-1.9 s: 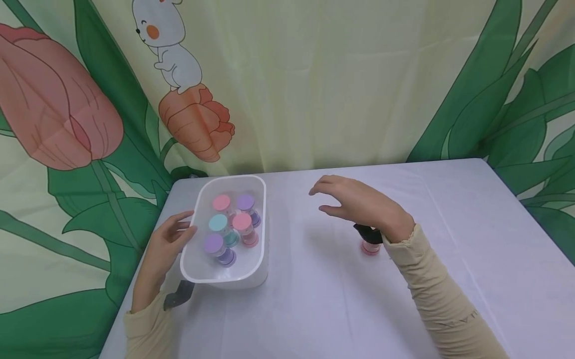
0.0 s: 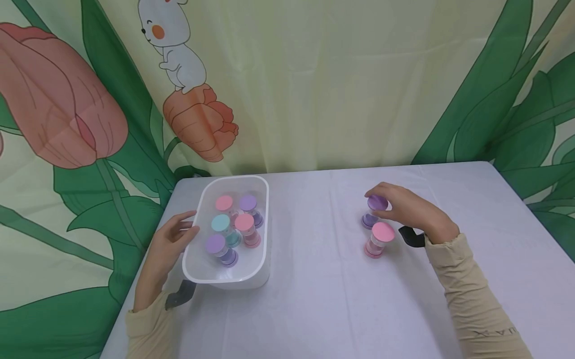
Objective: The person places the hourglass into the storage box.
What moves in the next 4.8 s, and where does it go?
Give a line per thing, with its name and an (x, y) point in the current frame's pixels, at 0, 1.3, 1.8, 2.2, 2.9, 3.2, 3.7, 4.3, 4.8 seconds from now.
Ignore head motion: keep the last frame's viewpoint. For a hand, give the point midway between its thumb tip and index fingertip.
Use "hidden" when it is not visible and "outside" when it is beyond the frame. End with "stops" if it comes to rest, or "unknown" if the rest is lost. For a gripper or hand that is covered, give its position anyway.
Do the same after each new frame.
purple hourglass: (374, 212) (363, 201) (347, 201) (333, 203) (312, 207) (303, 208) (287, 211) (270, 217) (254, 220)
right hand: (375, 208) (365, 197) (350, 196) (337, 199) (314, 203) (304, 205) (288, 207) (270, 213) (252, 217)

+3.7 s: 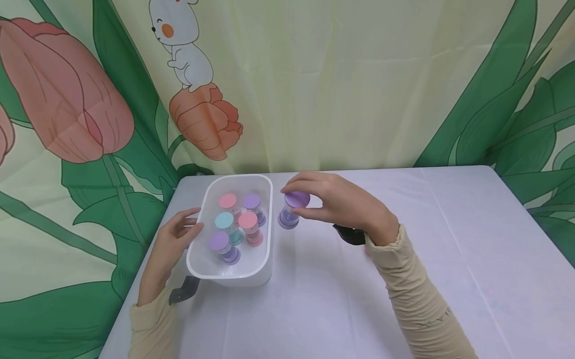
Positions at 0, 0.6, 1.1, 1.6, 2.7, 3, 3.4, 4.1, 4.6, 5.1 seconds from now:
purple hourglass: (293, 209) (276, 215) (260, 217) (253, 226) (247, 236) (246, 238) (246, 238) (247, 240) stops
right hand: (293, 206) (275, 211) (257, 215) (247, 226) (240, 238) (239, 240) (240, 242) (243, 243) (243, 245) (250, 236)

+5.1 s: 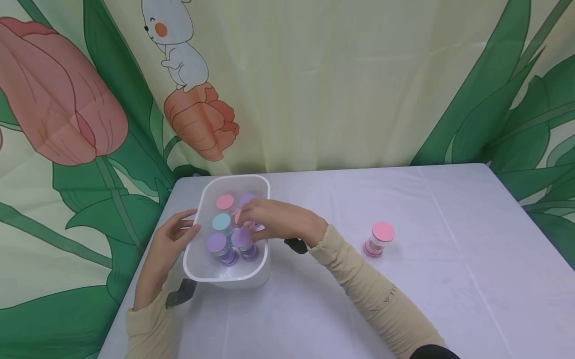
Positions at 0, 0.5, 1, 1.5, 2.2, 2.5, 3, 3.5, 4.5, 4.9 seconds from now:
right hand: (248, 238) (266, 230) (291, 224) (317, 217) (350, 213) (360, 219) (370, 225) (374, 229) (377, 234) (370, 228)

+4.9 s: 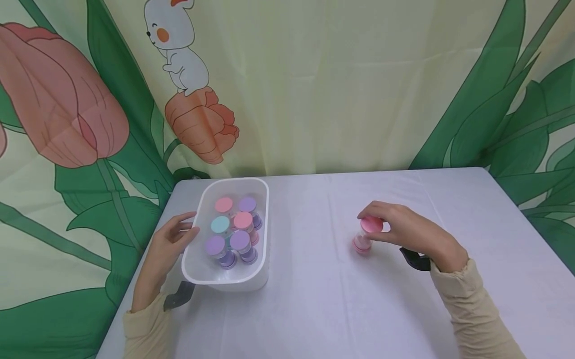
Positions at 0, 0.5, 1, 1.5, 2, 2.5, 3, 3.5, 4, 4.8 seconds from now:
pink hourglass: (367, 234) (356, 230) (339, 226) (322, 220) (305, 215) (287, 213) (269, 213) (252, 222) (241, 234) (237, 248)
right hand: (368, 231) (358, 225) (344, 223) (330, 221) (311, 222) (294, 219) (276, 218) (253, 227) (238, 236) (233, 250)

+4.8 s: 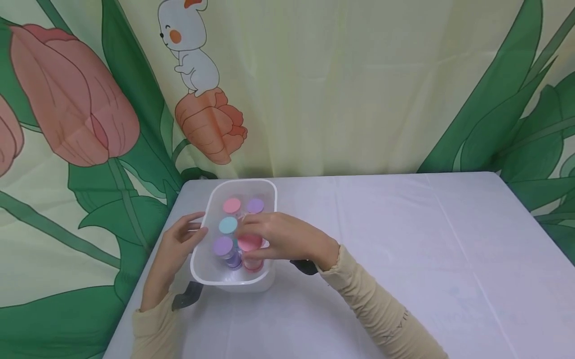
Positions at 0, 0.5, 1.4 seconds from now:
pink hourglass: (252, 251) (251, 259) (250, 264)
right hand: (242, 252) (242, 260) (245, 270)

